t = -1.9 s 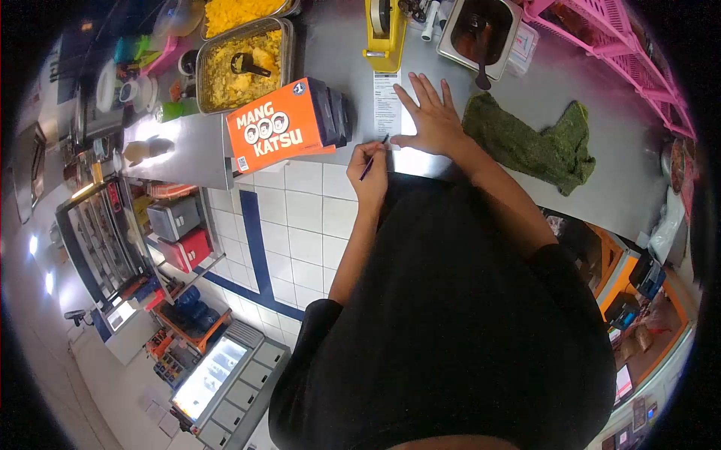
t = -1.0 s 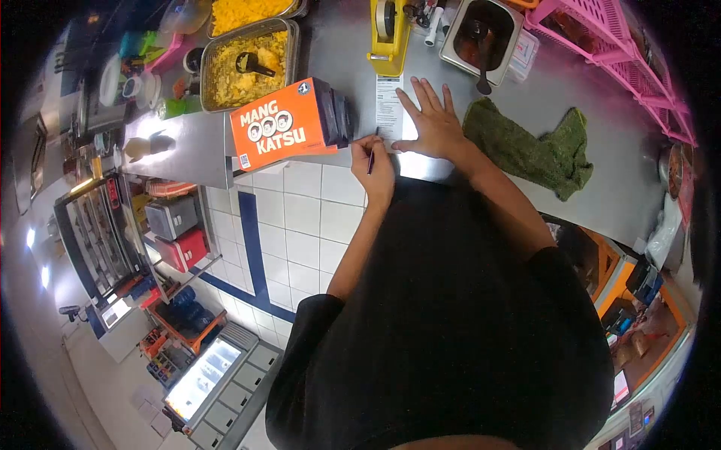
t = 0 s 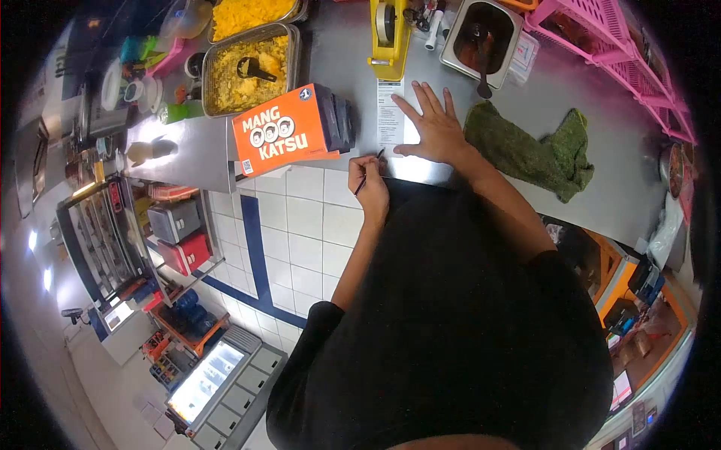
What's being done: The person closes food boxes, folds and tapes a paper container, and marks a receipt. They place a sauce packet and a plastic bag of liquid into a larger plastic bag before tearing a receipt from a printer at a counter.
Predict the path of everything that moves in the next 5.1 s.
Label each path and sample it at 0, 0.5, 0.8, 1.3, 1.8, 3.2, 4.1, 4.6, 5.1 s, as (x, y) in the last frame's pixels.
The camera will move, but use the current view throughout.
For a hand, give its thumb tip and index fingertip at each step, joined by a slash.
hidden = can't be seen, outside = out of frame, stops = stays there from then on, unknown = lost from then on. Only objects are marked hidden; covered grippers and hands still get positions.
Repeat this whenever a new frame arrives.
dark pen: (368, 172) (374, 170) (373, 171) (395, 141) hidden (212, 121) (209, 127) stops
white paper receipt: (391, 115) (391, 115) (391, 115) (388, 111) (395, 100) hidden hidden hidden hidden
yellow tape dispenser: (390, 37) (390, 37) (390, 37) (386, 28) (383, 27) (341, 39) stops
brown paper food box: (140, 152) (140, 152) (140, 152) (140, 152) (140, 152) (136, 155) (168, 157) stops
left hand: (371, 159)/(375, 161) (376, 158)/(379, 158) (373, 157)/(375, 157) (400, 152)/(398, 139) (406, 137)/(404, 120) (141, 162)/(135, 160) (174, 178)/(165, 176) (172, 160)/(178, 148) (176, 155)/(175, 145)
right hand: (401, 149)/(398, 95) (401, 154)/(395, 99) (402, 155)/(396, 101) (358, 65)/(408, 28) (378, 70)/(401, 37) (214, 137)/(220, 127) (204, 148)/(197, 132) (184, 160)/(189, 133) (179, 156)/(185, 135)

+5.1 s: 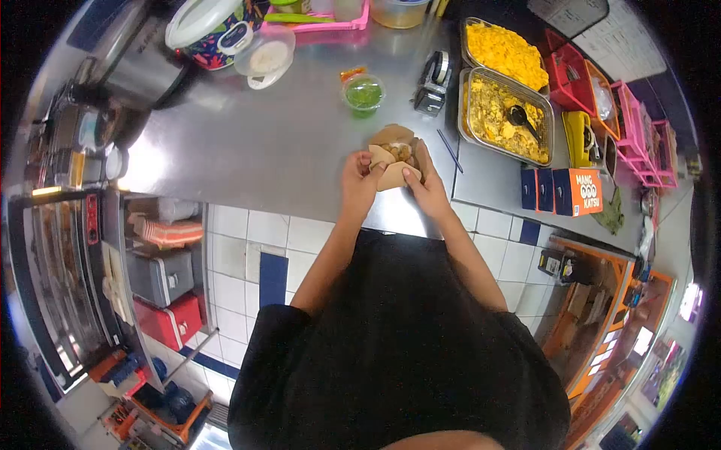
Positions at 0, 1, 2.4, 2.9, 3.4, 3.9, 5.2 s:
brown paper food box: (395, 157) (399, 165) (381, 180) (384, 179) (383, 179) (382, 179) (426, 191)
left hand: (383, 165)/(372, 149) (393, 199)/(395, 193) (374, 183)/(373, 175) (376, 185)/(376, 179) (376, 187)/(374, 180) (380, 185)/(373, 181) (431, 147)/(435, 144)
right hand: (406, 169)/(420, 142) (407, 158)/(410, 136) (386, 190)/(388, 185) (390, 189)/(389, 184) (386, 188)/(388, 182) (387, 192)/(388, 172) (428, 219)/(440, 176)

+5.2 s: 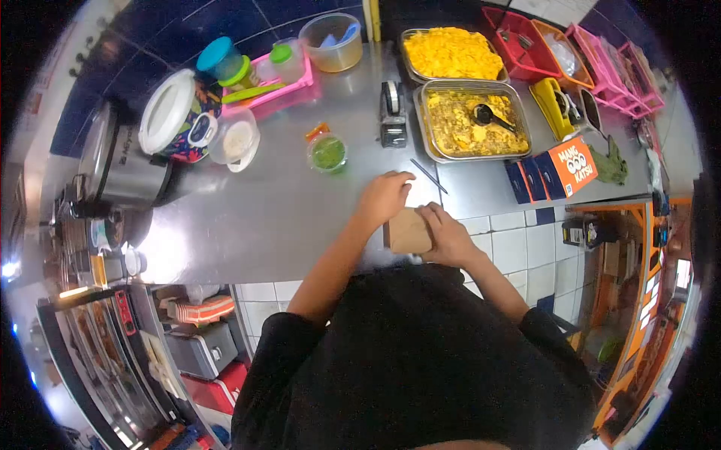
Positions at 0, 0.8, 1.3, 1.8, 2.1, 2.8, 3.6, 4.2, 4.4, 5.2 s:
dark pen: (429, 175) (361, 201) (370, 221) (372, 217) (375, 222) (377, 222) (345, 213) (236, 199) stops
brown paper food box: (409, 231) (397, 228) (401, 227) (400, 228) (401, 228) (403, 227) (399, 227) (401, 174) (397, 166) (391, 164)
left hand: (404, 184)/(408, 180) (373, 197)/(378, 200) (388, 212)/(384, 212) (389, 209)/(385, 210) (393, 211)/(387, 210) (395, 212)/(389, 212) (373, 201)/(372, 204) (390, 128)/(382, 131) (397, 119)/(395, 125) (381, 189)/(373, 190)
right hand: (421, 254)/(420, 209) (404, 248)/(410, 213) (400, 256)/(407, 211) (400, 254)/(407, 210) (402, 255)/(407, 211) (400, 255)/(407, 210) (403, 256)/(410, 210) (408, 200)/(408, 155) (405, 192)/(407, 147) (399, 190)/(405, 142)

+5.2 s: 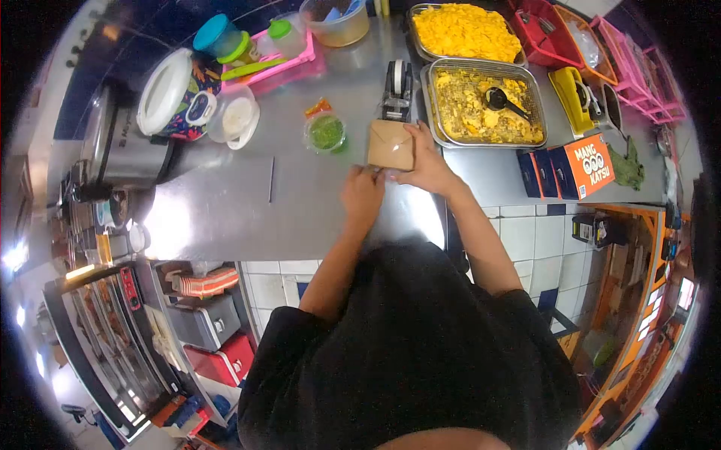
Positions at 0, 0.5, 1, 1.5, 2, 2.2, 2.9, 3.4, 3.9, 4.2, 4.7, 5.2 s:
brown paper food box: (392, 146) (394, 154) (394, 175) (394, 217) (492, 194) (528, 238) (633, 231) (618, 195) (609, 166) stops
plastic cup of green sauce: (327, 133) (327, 133) (327, 133) (327, 133) (334, 132) (374, 152) (498, 165) stops
orange sauce packet: (318, 108) (318, 108) (318, 108) (318, 108) (318, 108) (318, 108) (318, 108) (313, 129) (583, 162) (593, 163) stops
left hand: (381, 172)/(373, 172) (393, 118)/(392, 111) (400, 130)/(398, 133) (387, 184)/(386, 171) (354, 145)/(325, 101) (393, 168)/(363, 115) (337, 121)/(327, 131) (320, 120)/(320, 123) (590, 169)/(571, 156) (599, 167)/(584, 170) (603, 176)/(585, 168) (512, 269)/(506, 281)
right hand: (400, 174)/(408, 124) (402, 181)/(407, 130) (399, 202)/(408, 152) (409, 238)/(406, 198) (481, 220)/(520, 186) (523, 268)/(569, 220) (632, 239)/(652, 238) (612, 204)/(632, 191) (610, 184)/(616, 153) (614, 182)/(618, 150) (634, 174)/(631, 171) (587, 156)/(588, 141)

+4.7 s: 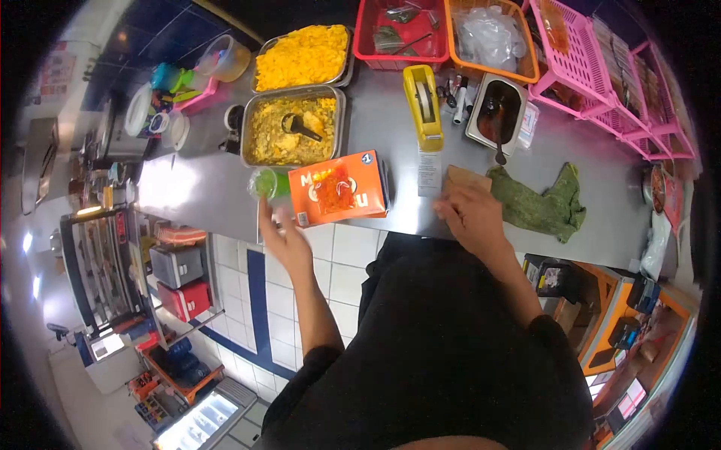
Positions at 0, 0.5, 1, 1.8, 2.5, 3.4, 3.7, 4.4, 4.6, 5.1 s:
white paper receipt: (429, 173) (422, 173) (421, 161) (548, 223) (421, 199) (367, 195) (366, 184) (370, 189) (370, 189) (360, 171)
left hand: (283, 206)/(265, 196) (366, 283)/(366, 293) (394, 233)/(390, 233) (429, 117)/(433, 128) (438, 206)/(431, 195) (328, 204)/(329, 201) (311, 187)/(312, 187) (354, 164)/(346, 155) (348, 161)/(323, 165) (437, 109)/(436, 110)
right hand: (436, 211)/(446, 206) (404, 179)/(421, 159) (414, 160)/(443, 154) (560, 224)/(559, 220) (439, 214)/(426, 173) (360, 198)/(355, 172) (363, 194)/(357, 171) (367, 194)/(376, 159) stops

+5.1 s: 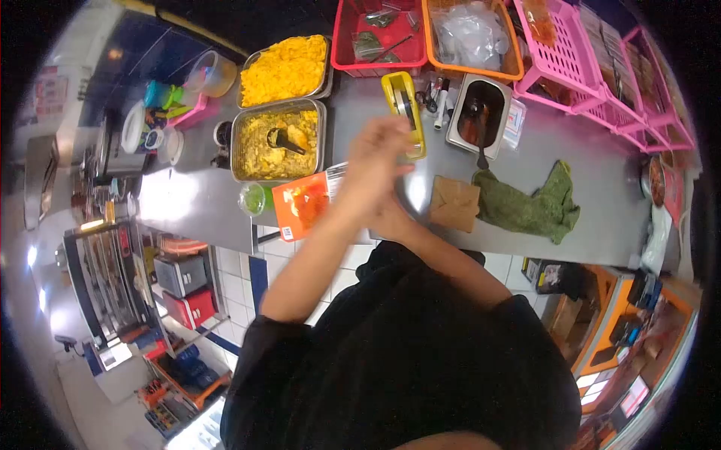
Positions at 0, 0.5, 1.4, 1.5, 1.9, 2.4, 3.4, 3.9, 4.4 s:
white paper receipt: (338, 186) (345, 203) (348, 188) (346, 188) (346, 193) (347, 199) stops
green cloth: (528, 205) (528, 205) (528, 205) (528, 205) (528, 205) (528, 205) (538, 201) (560, 231) (566, 189)
left hand: (401, 123)/(403, 123) (409, 141)/(411, 139) (366, 208)/(345, 187) (364, 211)/(336, 190) (350, 218)/(320, 215) unknown
right hand: (345, 210)/(348, 173) (351, 216)/(351, 172) (364, 228)/(354, 178) (364, 228)/(354, 180) (365, 227)/(357, 178) (467, 266)/(455, 204) (535, 210)/(548, 207) (576, 223)/(568, 216) (579, 125)/(581, 118)

